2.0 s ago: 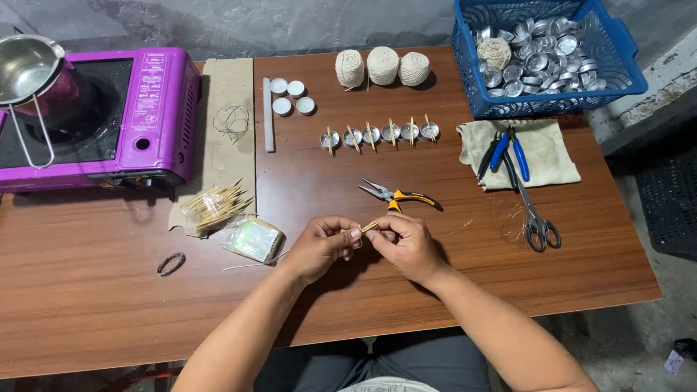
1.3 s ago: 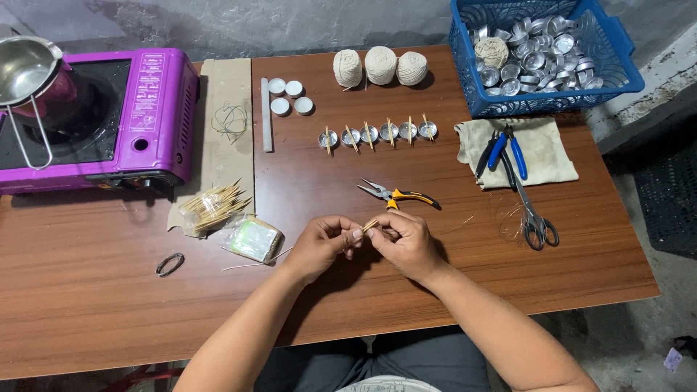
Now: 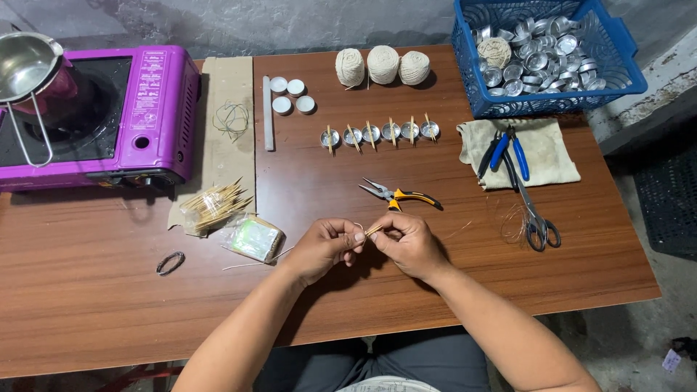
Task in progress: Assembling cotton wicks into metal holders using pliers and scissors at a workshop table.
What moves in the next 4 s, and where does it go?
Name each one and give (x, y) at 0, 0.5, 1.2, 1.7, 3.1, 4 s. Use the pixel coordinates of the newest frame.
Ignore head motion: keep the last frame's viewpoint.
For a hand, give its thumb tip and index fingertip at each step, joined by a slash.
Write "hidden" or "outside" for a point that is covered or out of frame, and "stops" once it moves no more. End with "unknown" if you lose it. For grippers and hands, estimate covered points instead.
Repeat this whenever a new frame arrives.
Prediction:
black-handled scissors: (534, 216) (534, 216) (534, 216) (534, 216) (551, 217) (506, 244)
right hand: (370, 235)/(368, 235) (376, 234)/(375, 236) (376, 228)/(373, 232) (381, 229)/(377, 211) (561, 240)/(560, 234) (496, 278)/(479, 254)

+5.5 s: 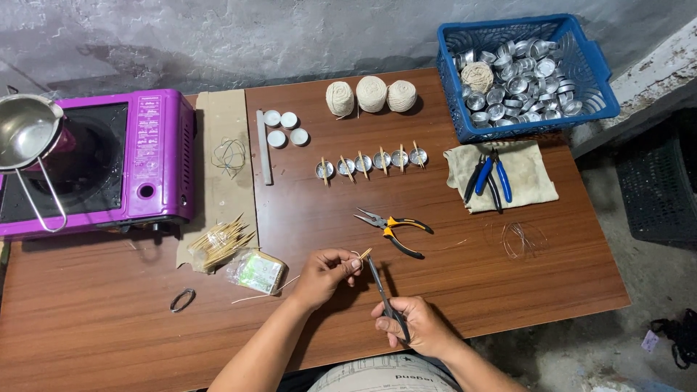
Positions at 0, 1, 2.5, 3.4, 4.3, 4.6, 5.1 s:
black-handled scissors: (386, 299) (492, 268) (538, 249) (537, 255) stops
yellow-and-black needle-nose pliers: (390, 226) (390, 226) (390, 226) (399, 218) (388, 289) stops
right hand: (375, 323)/(373, 319) (482, 294)/(503, 299) (529, 273)/(532, 268) (401, 227)/(407, 222) (400, 298)/(387, 300) (395, 298)/(386, 300) (393, 297)/(384, 296)

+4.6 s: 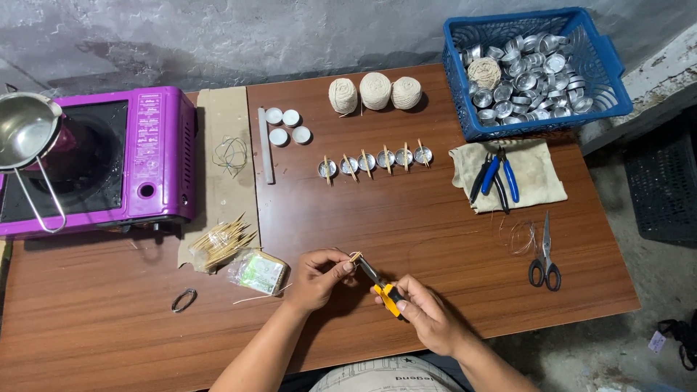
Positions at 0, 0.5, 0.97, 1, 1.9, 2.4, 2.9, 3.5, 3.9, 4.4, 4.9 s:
yellow-and-black needle-nose pliers: (388, 292) (387, 289) (390, 289) (390, 289) (391, 286) (395, 286) (401, 290) (397, 295) (395, 279) (389, 278) (388, 279)
wooden stick holder with cotton wick: (355, 257) (356, 257) (357, 257) (357, 257) (358, 256) (361, 261) (362, 276) (355, 282) (357, 258) stops
left hand: (351, 266)/(355, 266) (352, 264)/(355, 266) (354, 266)/(356, 267) (354, 266)/(356, 267) (355, 265)/(360, 264) (354, 265)/(356, 261) (354, 279)/(359, 275) (352, 286)/(352, 285) (358, 264)/(351, 272) (356, 266)/(353, 265) (354, 274)/(350, 265)
right hand: (398, 301)/(389, 303) (397, 300)/(387, 299) (395, 297)/(395, 303) (394, 296)/(396, 302) (387, 298)/(386, 275) (394, 298)/(388, 281) (400, 304)/(394, 287) (396, 310)/(394, 286) (390, 289)/(394, 267) (384, 284)/(388, 264) (383, 285)/(386, 264)

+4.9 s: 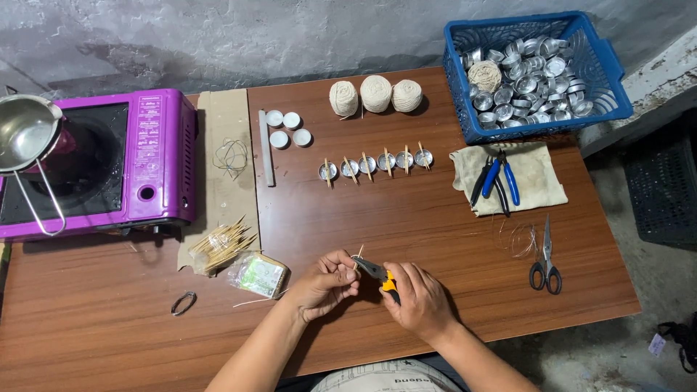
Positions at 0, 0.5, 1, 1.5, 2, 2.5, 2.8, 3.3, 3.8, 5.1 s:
yellow-and-black needle-nose pliers: (389, 282) (381, 289) (386, 291) (398, 288) (397, 286) (395, 281) (399, 276) (412, 227) stops
wooden stick holder with cotton wick: (357, 258) (351, 260) (350, 266) (353, 265) (354, 266) (350, 261) (345, 256) (342, 250) (351, 255) (350, 259)
left hand: (354, 277)/(351, 268) (357, 276)/(351, 271) (348, 271)/(351, 269) (344, 269)/(350, 268) (346, 268)/(344, 258) (340, 272)/(348, 272) (335, 260)/(333, 257) (334, 249)/(327, 241) (343, 253)/(337, 248) (344, 254)/(337, 250)
right hand: (384, 288)/(387, 267) (375, 299)/(377, 274) (386, 302)/(375, 284) (396, 301)/(391, 291) (394, 301)/(392, 280) (390, 295)/(390, 273) (395, 289)/(393, 260) (413, 241)/(411, 221) (382, 265)/(376, 236) (355, 258)/(349, 253)

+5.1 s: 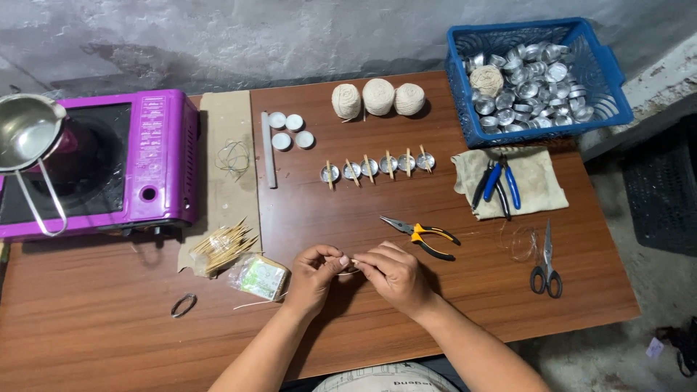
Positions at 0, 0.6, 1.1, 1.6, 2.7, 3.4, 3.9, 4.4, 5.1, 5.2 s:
black-handled scissors: (548, 266) (548, 266) (546, 264) (534, 259) (594, 278) (450, 307) (428, 311) (420, 314) (374, 308) (373, 306)
wooden stick holder with cotton wick: (352, 262) (366, 266) (355, 258) (353, 254) (354, 254) (345, 251) (345, 250) (345, 250) (346, 260) (346, 259)
left hand: (346, 257)/(339, 253) (355, 269)/(356, 277) (347, 261)/(351, 273) (344, 259)/(347, 268) (345, 261)/(350, 266) (339, 257)/(343, 263) (339, 256)/(343, 262) (338, 256)/(342, 263) (341, 266)/(344, 273) (341, 266)/(345, 271)
right hand: (357, 261)/(351, 256) (367, 272)/(364, 258) (549, 286)/(555, 274) (542, 285)/(552, 270) (625, 277)/(636, 286) (478, 328)/(484, 328) (444, 328)/(448, 319) (430, 335)/(420, 312) (383, 330)/(365, 324) (376, 328)/(365, 320)

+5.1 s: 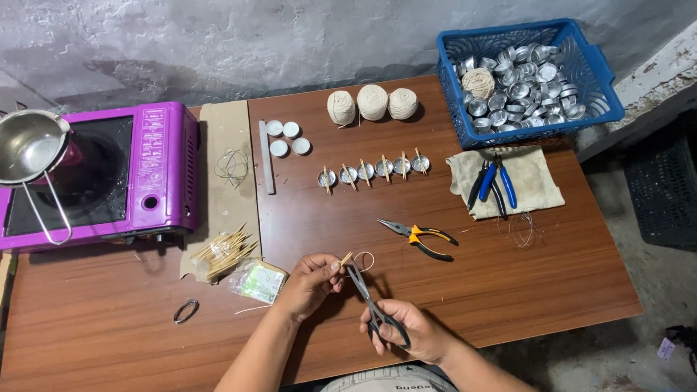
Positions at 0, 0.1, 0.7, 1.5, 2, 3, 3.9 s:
black-handled scissors: (372, 307) (372, 305) (423, 310) (418, 301) stops
yellow-and-black needle-nose pliers: (415, 234) (415, 234) (415, 234) (415, 234) (432, 229) stops
wooden stick holder with cotton wick: (344, 260) (344, 260) (336, 252) (341, 253) stops
short piece of thin wire: hidden hidden hidden hidden hidden (377, 225) (356, 255)
left hand: (339, 266)/(342, 273) (340, 266)/(343, 272) (333, 257)/(335, 267) (336, 259)/(339, 266) (335, 257)/(339, 266) (335, 253)/(338, 261) (340, 251)/(347, 255)
right hand: (381, 328)/(364, 323) (374, 327)/(364, 320) (429, 330)/(445, 329) (422, 278)/(419, 260) (433, 250)/(438, 216) (392, 227)/(378, 223) (363, 252)/(360, 252)

